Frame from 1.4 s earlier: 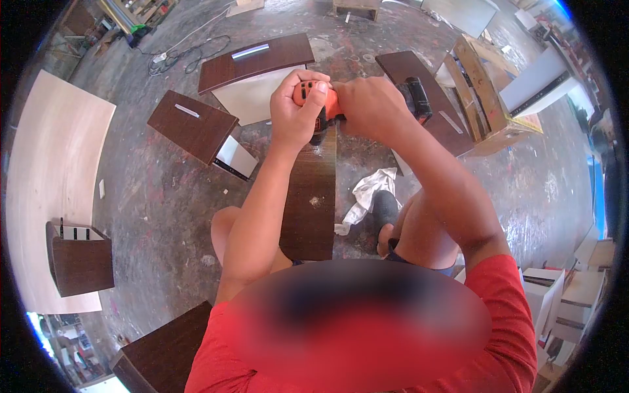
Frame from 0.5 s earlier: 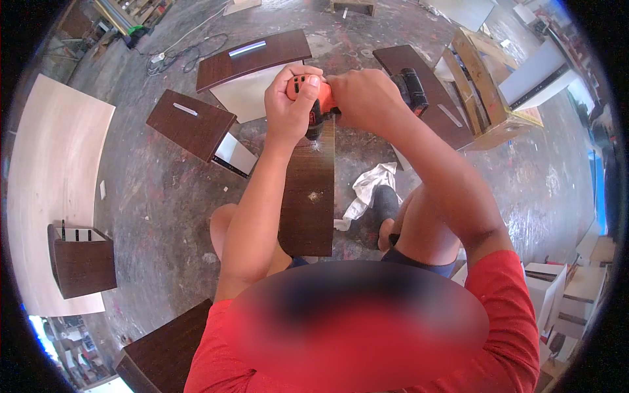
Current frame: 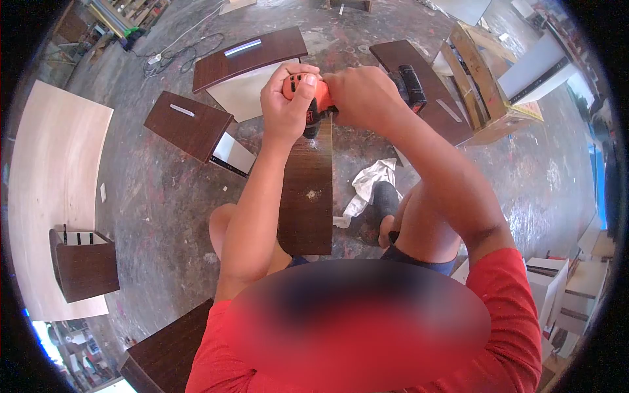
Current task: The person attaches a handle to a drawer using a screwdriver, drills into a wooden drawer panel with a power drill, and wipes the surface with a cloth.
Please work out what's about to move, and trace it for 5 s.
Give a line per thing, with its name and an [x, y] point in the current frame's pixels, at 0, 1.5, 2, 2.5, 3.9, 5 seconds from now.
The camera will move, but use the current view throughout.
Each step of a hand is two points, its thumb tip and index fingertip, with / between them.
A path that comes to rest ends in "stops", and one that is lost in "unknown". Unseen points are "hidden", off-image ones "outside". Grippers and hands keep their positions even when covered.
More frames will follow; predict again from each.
orange and black cordless drill: [312, 95] [315, 100] [324, 101] [334, 101] [333, 91] [523, 243]
brown-front drawer without handle: [307, 185] [307, 185] [307, 185] [307, 185] [307, 185] [338, 177]
left hand: [314, 75]/[315, 72] [314, 82]/[316, 78] [315, 82]/[314, 79] [314, 83]/[314, 79] [324, 72]/[321, 70] [334, 215]/[285, 186]
right hand: [342, 111]/[340, 95] [342, 109]/[338, 98] [340, 114]/[337, 99] [340, 116]/[337, 101] [346, 111]/[340, 90] [489, 233]/[498, 235]

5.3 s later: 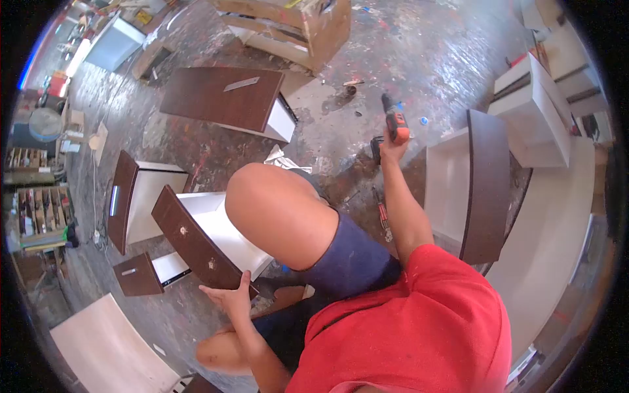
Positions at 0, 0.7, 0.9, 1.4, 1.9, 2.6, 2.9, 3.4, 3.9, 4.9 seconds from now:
orange and black cordless drill: [393, 124] [387, 144] [373, 155] [366, 157] stops
white cloth: [281, 159] [281, 159] [281, 159] [281, 159] [236, 135] [202, 183] [231, 245] [249, 236] [213, 214] [214, 179]
brown-front drawer without handle: [203, 242] [193, 252] [193, 252] [193, 253] [192, 256] [199, 261] stops
left hand: [246, 274]/[197, 287] [233, 297]/[184, 292] [233, 296]/[183, 292] [232, 298]/[181, 293] [226, 297]/[178, 297] [183, 325]/[179, 334] [182, 320]/[177, 329] [180, 324]/[178, 330] [186, 324]/[184, 325] [198, 287]/[184, 288]
right hand: [386, 129]/[399, 126] [382, 148]/[385, 146] [352, 162]/[357, 158] [277, 189]/[279, 193] [184, 177]/[188, 179] [183, 240]/[171, 239] [220, 295]/[205, 300] [196, 291]/[185, 280] [185, 246]/[172, 247] [186, 204]/[191, 198]

